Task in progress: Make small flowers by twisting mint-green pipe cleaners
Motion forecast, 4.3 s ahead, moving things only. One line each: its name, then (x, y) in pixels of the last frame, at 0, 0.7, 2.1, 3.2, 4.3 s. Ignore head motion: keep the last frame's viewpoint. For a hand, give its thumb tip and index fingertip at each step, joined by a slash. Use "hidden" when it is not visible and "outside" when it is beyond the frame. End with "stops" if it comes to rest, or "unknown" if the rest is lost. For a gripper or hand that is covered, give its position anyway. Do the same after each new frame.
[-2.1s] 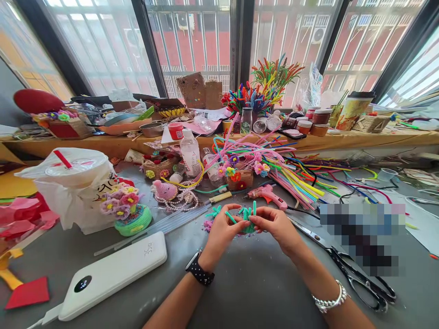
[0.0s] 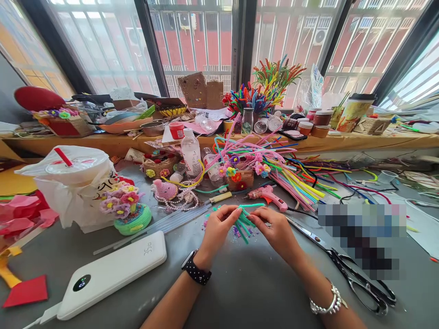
mint-green pipe cleaner bundle: (243, 220) (243, 212) (244, 215) (244, 211) (241, 215)
left hand: (242, 211)/(245, 211) (245, 212)/(250, 210) (246, 215)/(251, 214) (248, 215)/(248, 210) (249, 215)/(257, 214)
right hand: (251, 217)/(246, 219) (249, 216)/(245, 217) (249, 218)/(244, 219) (248, 217)/(247, 218) (244, 223)/(241, 230)

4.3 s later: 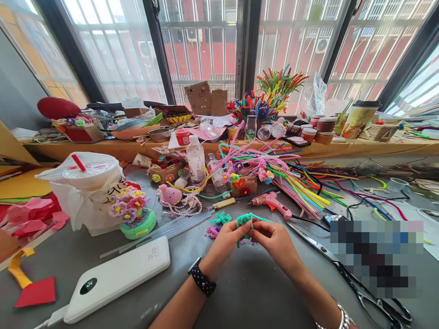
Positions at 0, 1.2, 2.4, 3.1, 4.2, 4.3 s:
mint-green pipe cleaner bundle: (245, 222) (253, 233) (258, 226) stops
left hand: (253, 222)/(260, 221) (261, 239)/(260, 256) (261, 237)/(259, 224) (254, 230)/(259, 220) (253, 227)/(252, 232) (251, 225)/(251, 230)
right hand: (248, 230)/(244, 237) (257, 228)/(261, 235) (261, 217)/(270, 234) stops

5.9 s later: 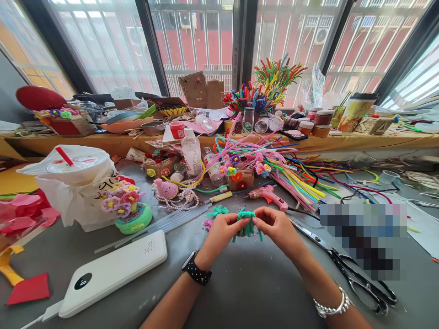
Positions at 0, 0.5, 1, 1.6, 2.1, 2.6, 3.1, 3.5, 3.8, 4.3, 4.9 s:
mint-green pipe cleaner bundle: (246, 221) (245, 222) (244, 226) (249, 225) (249, 227) (247, 228) (247, 222) (251, 232) (250, 229) (254, 222) (253, 223)
left hand: (251, 220)/(249, 230) (252, 222)/(252, 232) (253, 226)/(255, 234) (254, 228)/(254, 225) (253, 228)/(254, 236) (256, 231)/(259, 239) (256, 229)/(253, 237) (257, 241)/(254, 250) (256, 236)/(252, 248) (257, 228)/(256, 229) (257, 226)/(253, 222)
right hand: (252, 220)/(252, 222) (251, 219)/(251, 219) (250, 221)/(256, 225) (251, 218)/(253, 223) (250, 220)/(251, 221) (249, 220)/(250, 222) (250, 214)/(250, 219) (247, 218)/(255, 240) (249, 214)/(253, 235) (257, 209)/(263, 226) (257, 209)/(263, 227)

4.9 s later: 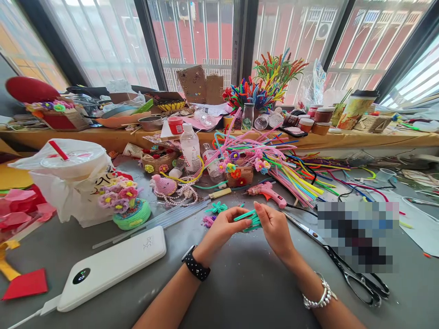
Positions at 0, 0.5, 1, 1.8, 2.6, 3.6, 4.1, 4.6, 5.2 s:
mint-green pipe cleaner bundle: (252, 219) (251, 226) (250, 223) (247, 213) (244, 209) (250, 222) (250, 230) (250, 220) (248, 217)
left hand: (256, 223)/(252, 218) (256, 228)/(252, 237) (256, 232)/(257, 238) (251, 220)/(253, 225) (250, 217)/(253, 221) (255, 232)/(255, 243) (258, 238)/(255, 248) (254, 226)/(253, 227) (250, 223)/(250, 224)
right hand: (256, 206)/(262, 224) (250, 210)/(258, 228) (249, 211)/(258, 229) (255, 210)/(254, 218) (252, 211)/(252, 216) (253, 214)/(252, 221) (247, 217)/(259, 231) (251, 209)/(258, 223) (251, 227)/(244, 217)

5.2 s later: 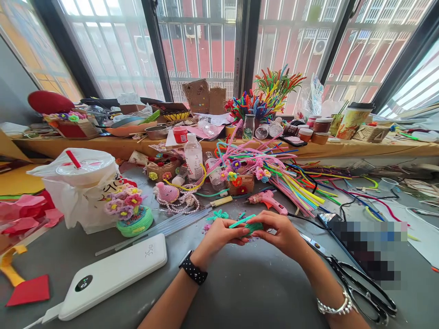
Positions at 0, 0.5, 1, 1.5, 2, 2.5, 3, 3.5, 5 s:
left hand: (251, 231)/(252, 232) (250, 226)/(253, 228) (250, 226)/(251, 225) (250, 227)/(252, 225) (248, 224)/(248, 222) (248, 226)/(248, 218) (252, 235)/(254, 233) (251, 224)/(252, 233) (249, 226)/(249, 225)
right hand: (252, 234)/(246, 225) (254, 229)/(248, 222) (255, 225)/(254, 210) (255, 219)/(253, 222) (255, 217)/(253, 219) (258, 215)/(256, 218) (250, 224)/(248, 225) (250, 221)/(250, 232) (248, 227)/(247, 236)

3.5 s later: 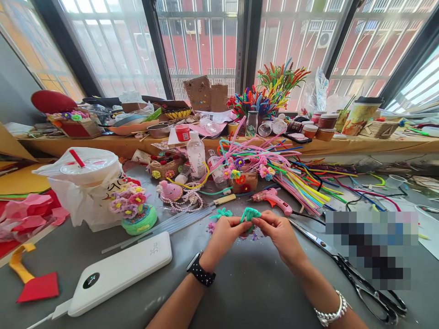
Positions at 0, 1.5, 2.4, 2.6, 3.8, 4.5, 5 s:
mint-green pipe cleaner bundle: (250, 218) (253, 226) (255, 221) (254, 223) (255, 228) stops
left hand: (255, 223)/(257, 232) (254, 225)/(254, 223) (255, 225)/(256, 217) (256, 230)/(251, 218) (259, 242)/(256, 214) (260, 242)/(255, 212) (257, 243)/(253, 211)
right hand: (254, 219)/(255, 230) (253, 226)/(251, 235) (254, 222)/(255, 230) (253, 224)/(254, 232) (264, 227)/(246, 231) (263, 226)/(244, 231) (258, 238)/(252, 233)

